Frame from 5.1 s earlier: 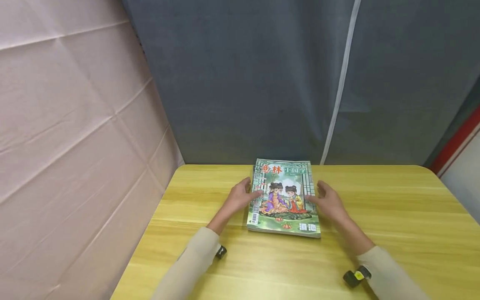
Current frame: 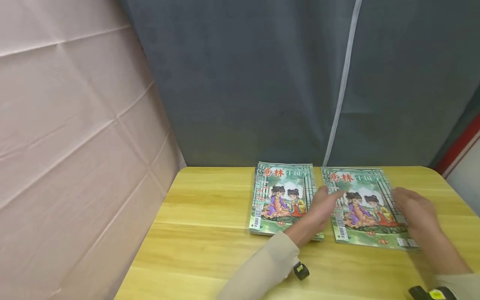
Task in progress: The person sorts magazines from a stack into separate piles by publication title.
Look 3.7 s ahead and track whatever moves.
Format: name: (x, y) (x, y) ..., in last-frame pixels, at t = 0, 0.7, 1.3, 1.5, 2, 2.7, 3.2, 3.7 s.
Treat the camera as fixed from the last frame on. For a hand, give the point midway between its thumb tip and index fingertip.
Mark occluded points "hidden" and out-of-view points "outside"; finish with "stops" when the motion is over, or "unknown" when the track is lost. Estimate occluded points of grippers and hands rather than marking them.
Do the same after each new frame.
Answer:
left hand: (337, 189) (307, 192) (263, 192) (254, 197) (258, 204) (259, 203) (263, 197) unknown
right hand: (391, 188) (324, 201) unknown

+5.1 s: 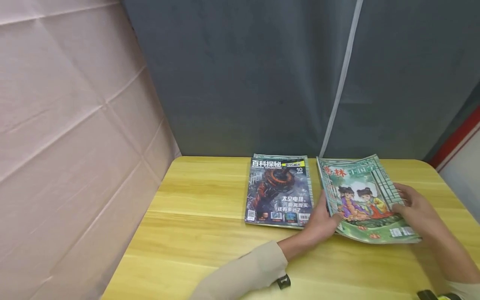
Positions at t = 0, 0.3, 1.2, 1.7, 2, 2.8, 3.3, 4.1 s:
left hand: (337, 200) (343, 202) (342, 204) (341, 205) (341, 205) (282, 180) (244, 184) (253, 200)

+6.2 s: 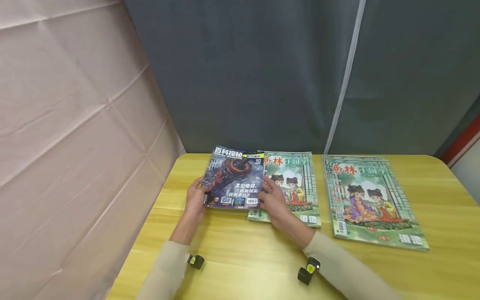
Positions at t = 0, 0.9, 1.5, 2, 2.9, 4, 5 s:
dark blue science magazine: (233, 178) (222, 180) stops
left hand: (207, 183) (195, 183) (192, 179) (200, 180) (256, 181) (260, 185) (259, 177)
right hand: (259, 187) (236, 185) (235, 186) (243, 184) (304, 175) (311, 188) (317, 185)

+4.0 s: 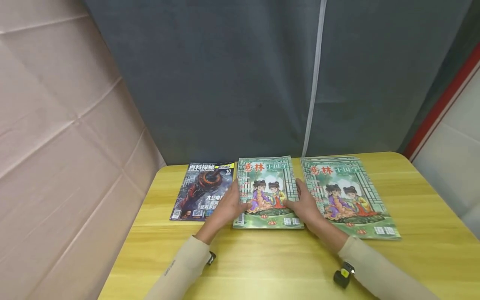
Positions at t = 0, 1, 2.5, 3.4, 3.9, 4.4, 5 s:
green illustrated magazine: (267, 193) (271, 192) (319, 194) (351, 200) stops
left hand: (243, 192) (241, 184) (289, 185) (329, 189) (319, 188) (320, 192) (311, 186)
right hand: (292, 190) (297, 187) (345, 175) (375, 184) (375, 188) unknown

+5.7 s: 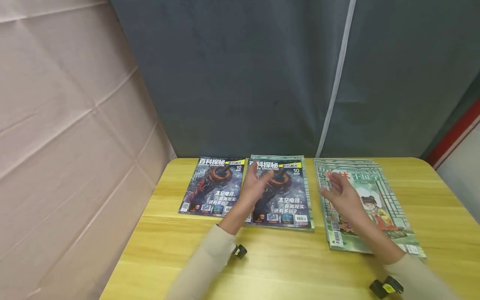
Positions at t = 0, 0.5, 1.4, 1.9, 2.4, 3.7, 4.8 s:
dark blue science magazine: (277, 193) (277, 193) (279, 191) (283, 191) (274, 190) (212, 196) (213, 200)
left hand: (263, 167) (249, 181) (251, 183) (252, 188) (240, 187) (181, 193) (187, 192)
right hand: (329, 180) (307, 188) (305, 192) (311, 190) (303, 191) (234, 199) (230, 199)

